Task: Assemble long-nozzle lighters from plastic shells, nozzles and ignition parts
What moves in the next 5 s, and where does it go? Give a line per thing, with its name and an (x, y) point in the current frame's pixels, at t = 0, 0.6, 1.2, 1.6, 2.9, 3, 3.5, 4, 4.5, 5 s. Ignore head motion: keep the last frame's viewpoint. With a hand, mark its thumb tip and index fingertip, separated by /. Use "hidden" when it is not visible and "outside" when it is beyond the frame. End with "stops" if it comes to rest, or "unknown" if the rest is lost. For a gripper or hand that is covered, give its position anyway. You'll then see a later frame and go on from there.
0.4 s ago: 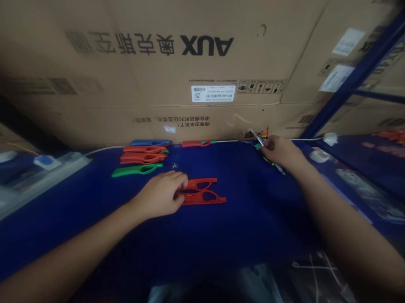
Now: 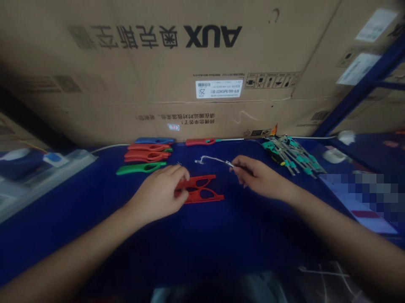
metal nozzle with green collar and white wire: (242, 171) (234, 180) (234, 185) (232, 190) (229, 199) (234, 199) (240, 196) stops
left hand: (184, 188)/(188, 180) (188, 184)/(196, 173) (193, 184)/(198, 177) (195, 190)/(201, 188) (196, 193)/(202, 196) (198, 193)/(203, 196) (198, 192)/(203, 193) (201, 191)/(203, 189) stops
right hand: (233, 168)/(235, 173) (224, 183)/(224, 184) (227, 188)/(225, 188) (227, 194)/(225, 195) (217, 202)/(212, 200) (216, 202)/(211, 199) (213, 201)/(211, 199) (215, 204)/(213, 200) (214, 199)/(212, 201) (214, 200)/(212, 201)

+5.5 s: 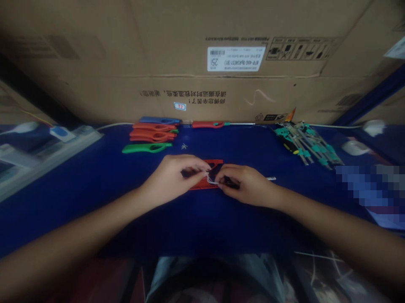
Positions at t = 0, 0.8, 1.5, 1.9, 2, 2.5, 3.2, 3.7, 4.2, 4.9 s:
red lighter shell half (inner side up): (202, 185) (202, 187) (201, 189) (201, 189) (201, 189) (201, 191) (199, 194) (200, 195) (202, 198) (207, 201)
metal nozzle with green collar and white wire: (248, 181) (247, 180) (246, 180) (246, 180) (246, 180) (245, 179) (243, 178) (242, 172) (241, 170) (239, 166)
left hand: (208, 174)/(210, 172) (207, 174)/(211, 171) (206, 173)/(211, 171) (206, 175)/(212, 171) (207, 174)/(213, 171) (206, 174)/(213, 172) (207, 175)/(214, 172) (205, 179)/(210, 177) (205, 187)/(210, 182) (212, 192)/(215, 187)
right hand: (223, 186)/(217, 185) (220, 187)/(219, 186) (222, 188)/(219, 186) (221, 187)/(220, 188) (221, 187)/(220, 188) (221, 191)/(216, 187) (219, 196)/(221, 190) (221, 185)/(219, 184) (225, 182)/(225, 182) (225, 183)/(227, 183)

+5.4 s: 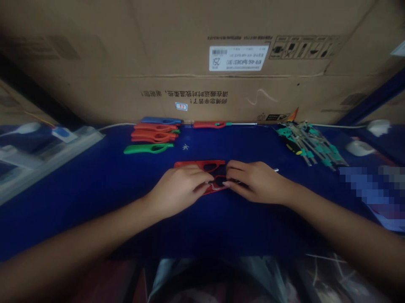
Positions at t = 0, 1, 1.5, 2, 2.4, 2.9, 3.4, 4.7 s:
metal nozzle with green collar and white wire: (253, 177) (254, 177) (261, 184) (263, 186) (262, 186) (260, 186) (260, 186) (254, 178)
left hand: (206, 183)/(212, 183) (208, 196)/(212, 186) (208, 194)/(213, 184) (208, 192)/(214, 183) (209, 191)/(215, 182) (212, 190)/(217, 184) (212, 190)/(216, 184) (206, 189)/(216, 183)

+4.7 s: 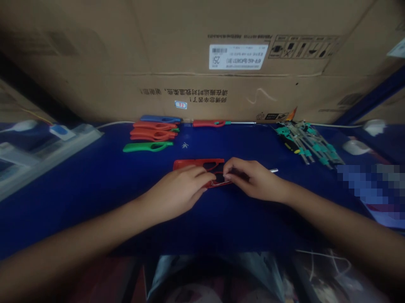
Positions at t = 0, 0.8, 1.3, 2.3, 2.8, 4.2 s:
left hand: (205, 187)/(215, 181) (206, 188)/(217, 186) (208, 188)/(218, 188) (209, 187)/(219, 186) (208, 186)/(223, 184) (207, 187)/(222, 184)
right hand: (227, 178)/(226, 177) (227, 180)/(227, 183) (232, 184)/(229, 187) (232, 184)/(230, 188) (229, 180)/(229, 182) (233, 183)/(229, 188)

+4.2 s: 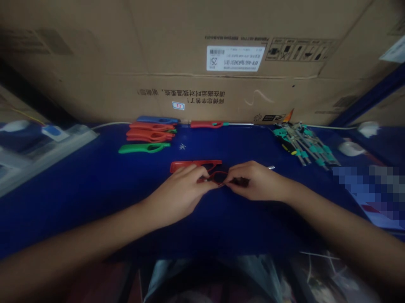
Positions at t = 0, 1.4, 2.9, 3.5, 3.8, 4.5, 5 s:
red lighter shell half (inner side up): (211, 183) (211, 182) (205, 184) (206, 184) (205, 186) (200, 186) (199, 186)
metal nozzle with green collar and white wire: (251, 175) (255, 183) (250, 184) (251, 184) (248, 185) hidden hidden
small green plastic trigger: hidden hidden (229, 164) (231, 163) (216, 181) (213, 181) (212, 182)
left hand: (205, 189)/(220, 186) (197, 186)/(210, 183) (206, 187)/(208, 187) (207, 188)/(207, 189) (206, 186)/(210, 187) (209, 189)/(210, 181) (208, 189)/(209, 182)
right hand: (230, 185)/(227, 190) (279, 136)/(283, 131) (229, 165)/(231, 166) (237, 167)/(241, 169) (227, 184)/(228, 186) (222, 186)/(220, 189) (223, 186)/(222, 191)

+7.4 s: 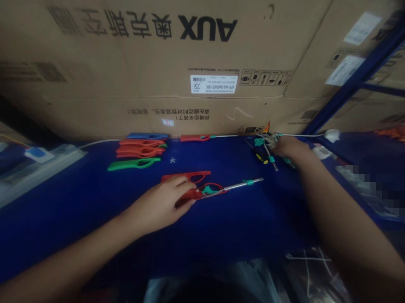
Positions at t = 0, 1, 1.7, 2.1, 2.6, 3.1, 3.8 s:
small silver-white ignition part: hidden (192, 174) (193, 175) (193, 177) (197, 179) (198, 184) (202, 193)
tiny dark metal spring: hidden hidden hidden (251, 147) (205, 194) (207, 185) (206, 192)
left hand: (193, 199)/(198, 189) (193, 177)/(199, 183) (193, 177)/(194, 177) (193, 175)/(196, 179) (195, 178)/(198, 182) (198, 183)/(201, 186) (201, 191)/(202, 199)

